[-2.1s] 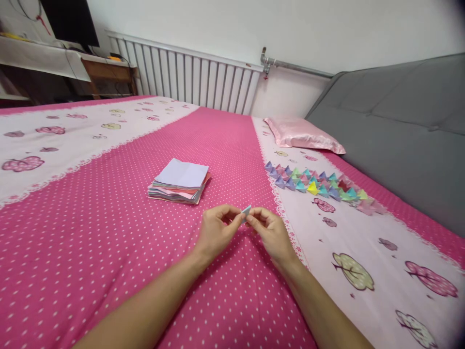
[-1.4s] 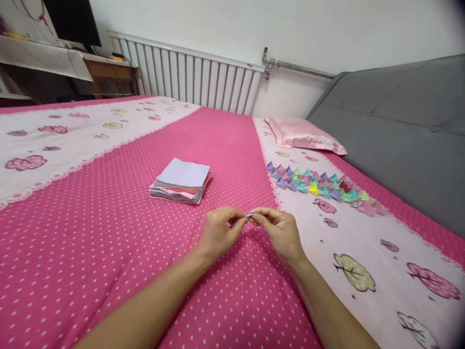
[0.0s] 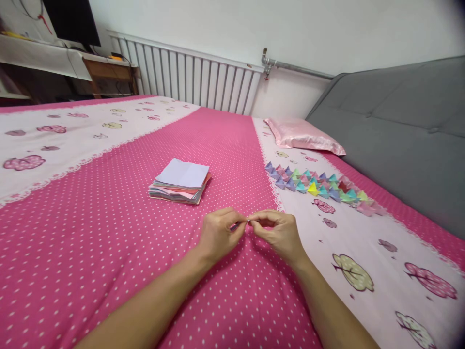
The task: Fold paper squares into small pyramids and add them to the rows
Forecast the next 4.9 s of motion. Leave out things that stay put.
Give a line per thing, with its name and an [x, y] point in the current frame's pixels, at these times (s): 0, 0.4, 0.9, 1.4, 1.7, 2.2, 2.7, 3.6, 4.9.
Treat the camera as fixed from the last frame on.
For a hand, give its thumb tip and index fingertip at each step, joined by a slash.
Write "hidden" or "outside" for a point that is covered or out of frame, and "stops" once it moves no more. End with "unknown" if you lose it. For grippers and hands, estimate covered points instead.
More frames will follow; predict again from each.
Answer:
light blue folded paper pyramid: [243, 223] [247, 221] [246, 218] [254, 216] [255, 219] [254, 221] [253, 216] [248, 216] [243, 212]
left hand: [243, 223]/[247, 224] [241, 221]/[247, 224] [248, 222]/[250, 215] [244, 218]/[247, 217] [246, 221]/[247, 222] [241, 223]/[247, 223] [250, 228]/[252, 219] [245, 210]/[245, 210] [252, 221]/[255, 206]
right hand: [253, 223]/[248, 220] [257, 221]/[249, 217] [252, 218]/[249, 209] [254, 217]/[251, 212] [254, 218]/[250, 219] [251, 220]/[249, 222] [255, 214]/[253, 214] [253, 215]/[246, 209] [252, 217]/[244, 207]

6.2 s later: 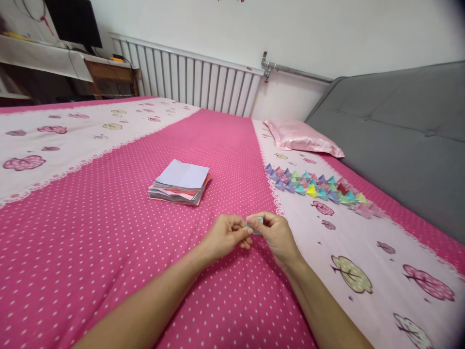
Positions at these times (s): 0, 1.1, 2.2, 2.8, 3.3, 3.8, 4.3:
light blue folded paper pyramid: [256, 225] [243, 225] stops
left hand: [260, 230]/[251, 238] [241, 221]/[245, 219] [238, 226]/[242, 226] [239, 227]/[243, 228] [234, 223]/[239, 223] [226, 220]/[233, 220] [230, 223]/[236, 222]

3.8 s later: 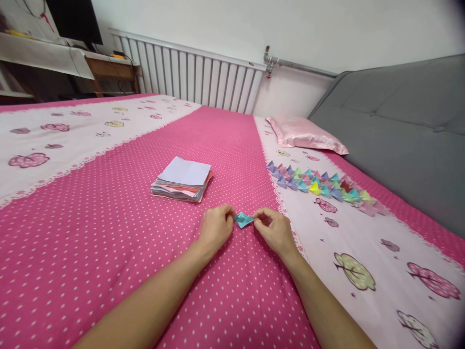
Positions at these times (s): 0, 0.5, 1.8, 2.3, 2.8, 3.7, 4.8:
left hand: [228, 217]/[235, 217] [232, 220]/[238, 219] [241, 225]/[245, 213] [247, 215]/[251, 206] [246, 216]/[250, 210] [238, 210]/[246, 207] [245, 216]/[246, 206]
right hand: [257, 220]/[252, 219] [256, 222]/[246, 221] [248, 220]/[243, 219] [249, 219]/[244, 217] [248, 220]/[245, 218] [247, 224]/[245, 208] [249, 227]/[244, 224]

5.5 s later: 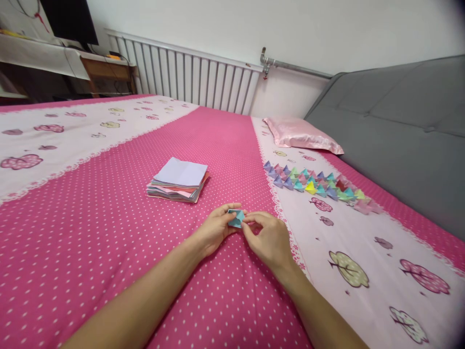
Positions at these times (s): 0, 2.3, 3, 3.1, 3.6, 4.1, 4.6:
light blue folded paper pyramid: [236, 218] [356, 200] [349, 200] stops
left hand: [239, 214]/[241, 206] [246, 210]/[244, 208] [248, 209]/[247, 212] [248, 209]/[247, 212] stops
right hand: [246, 223]/[241, 221] [369, 207]/[363, 204] [359, 203]/[366, 201] [349, 203]/[370, 203] [351, 205]/[365, 207] [358, 209]/[364, 208] [359, 208]/[365, 210]

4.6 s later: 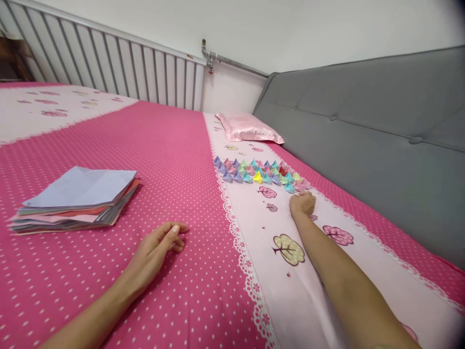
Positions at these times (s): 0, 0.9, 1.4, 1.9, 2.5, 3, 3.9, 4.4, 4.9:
left hand: [179, 228]/[187, 230] [180, 230]/[187, 233] [179, 229]/[187, 235] [174, 231]/[185, 238] outside/[193, 323] unknown
right hand: [297, 193]/[301, 194] [296, 189]/[298, 191] [294, 187]/[298, 192] [287, 204]/[293, 204] [333, 270]/[349, 262] outside/[379, 329] unknown

